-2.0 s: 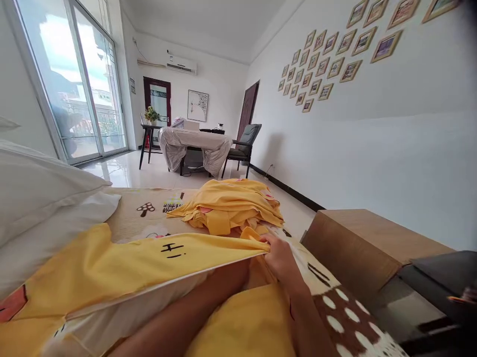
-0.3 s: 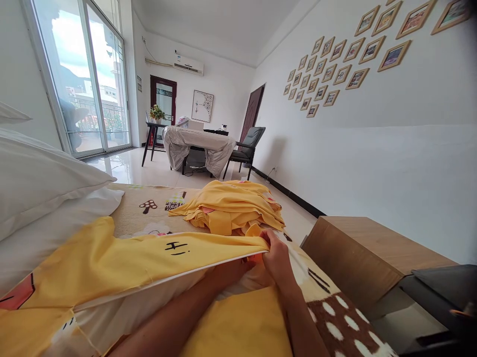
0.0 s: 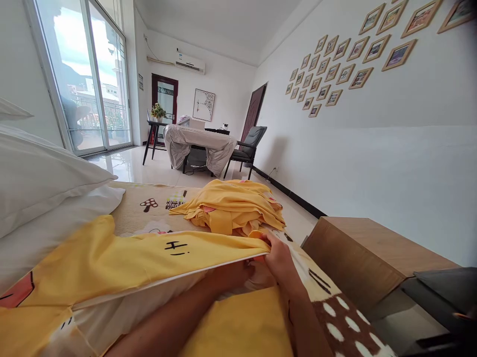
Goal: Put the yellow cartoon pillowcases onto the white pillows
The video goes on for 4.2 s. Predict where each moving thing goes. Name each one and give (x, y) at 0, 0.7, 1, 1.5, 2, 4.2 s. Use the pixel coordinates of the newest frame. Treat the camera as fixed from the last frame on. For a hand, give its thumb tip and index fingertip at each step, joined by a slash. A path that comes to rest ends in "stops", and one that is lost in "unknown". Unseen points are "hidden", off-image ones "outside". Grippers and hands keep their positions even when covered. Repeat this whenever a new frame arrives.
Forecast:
left hand: (253, 268)/(258, 261) (264, 292)/(259, 293) (273, 284)/(273, 293) (268, 280)/(267, 275) (265, 268)/(274, 268) (259, 259)/(261, 246)
right hand: (264, 253)/(258, 244) (265, 254)/(252, 241) (266, 254)/(254, 243) (267, 255)/(258, 247) (267, 255)/(259, 249) (263, 255)/(261, 255)

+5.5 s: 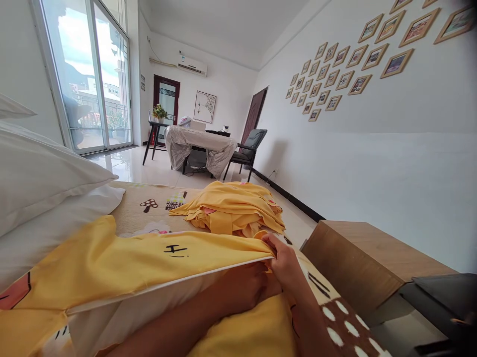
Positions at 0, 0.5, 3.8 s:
left hand: (269, 291)/(272, 288) (270, 283)/(276, 266) (250, 259)/(250, 247)
right hand: (271, 260)/(261, 249) (274, 262)/(268, 255) (256, 256)/(252, 246)

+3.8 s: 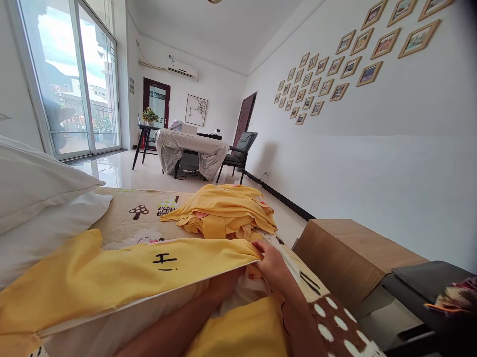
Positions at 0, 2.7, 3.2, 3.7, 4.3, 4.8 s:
yellow cartoon pillowcase: (157, 274) (165, 299) (181, 353) outside (98, 278) outside
white pillow: (116, 327) outside outside hidden outside hidden
left hand: (243, 262)/(243, 249) outside (231, 343)/outside (149, 261)/(121, 266) (23, 229)/(2, 168) (124, 183)/(153, 89)
right hand: (249, 259)/(245, 249) (286, 211)/(286, 200) (345, 185)/(339, 182) outside (365, 152)/(368, 165) (399, 80)/(363, 84)

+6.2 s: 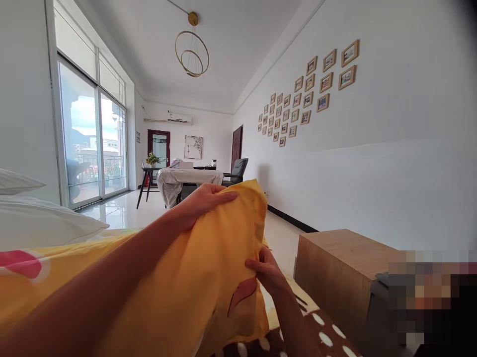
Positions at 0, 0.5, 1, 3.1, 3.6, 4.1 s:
yellow cartoon pillowcase: (171, 288) (173, 273) (177, 285) (100, 276) (73, 298) (79, 303)
left hand: (243, 193)/(238, 201) (240, 192)/(235, 197) (267, 231)/(253, 240) unknown
right hand: (247, 262)/(239, 249) (241, 268)/(238, 267) (268, 252)/(264, 243) (269, 179)/(271, 189) (231, 182)/(235, 191) (174, 172)/(180, 179)

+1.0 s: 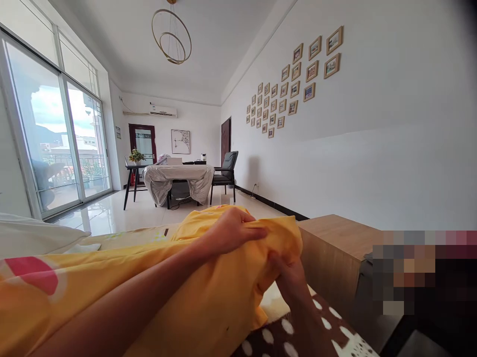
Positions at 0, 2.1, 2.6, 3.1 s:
yellow cartoon pillowcase: (171, 302) (72, 305) (37, 337) (37, 354)
right hand: (270, 252)/(264, 241) (270, 172)/(271, 183) (225, 178)/(230, 187) (158, 170)/(167, 177)

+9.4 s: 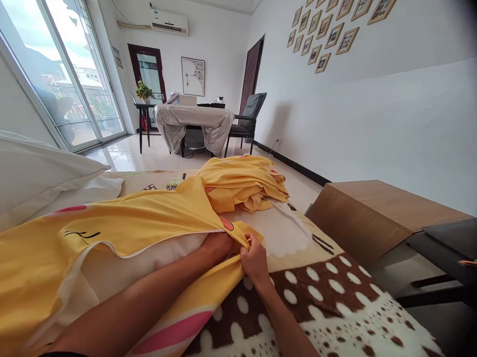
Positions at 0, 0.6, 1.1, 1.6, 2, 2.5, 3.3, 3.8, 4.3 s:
yellow cartoon pillowcase: (134, 226) (138, 231) (134, 236) stops
white pillow: (123, 270) (120, 277) (117, 284) (117, 288) (118, 288) (114, 289) (115, 291) (113, 292) (122, 293)
right hand: (246, 248)/(240, 242) (252, 253)/(245, 245) (251, 252)/(245, 241) (250, 251)/(243, 245) (243, 243)/(242, 239) (242, 241)/(241, 235) (248, 247)/(244, 245) (240, 241)/(239, 239) (238, 241)/(238, 236)

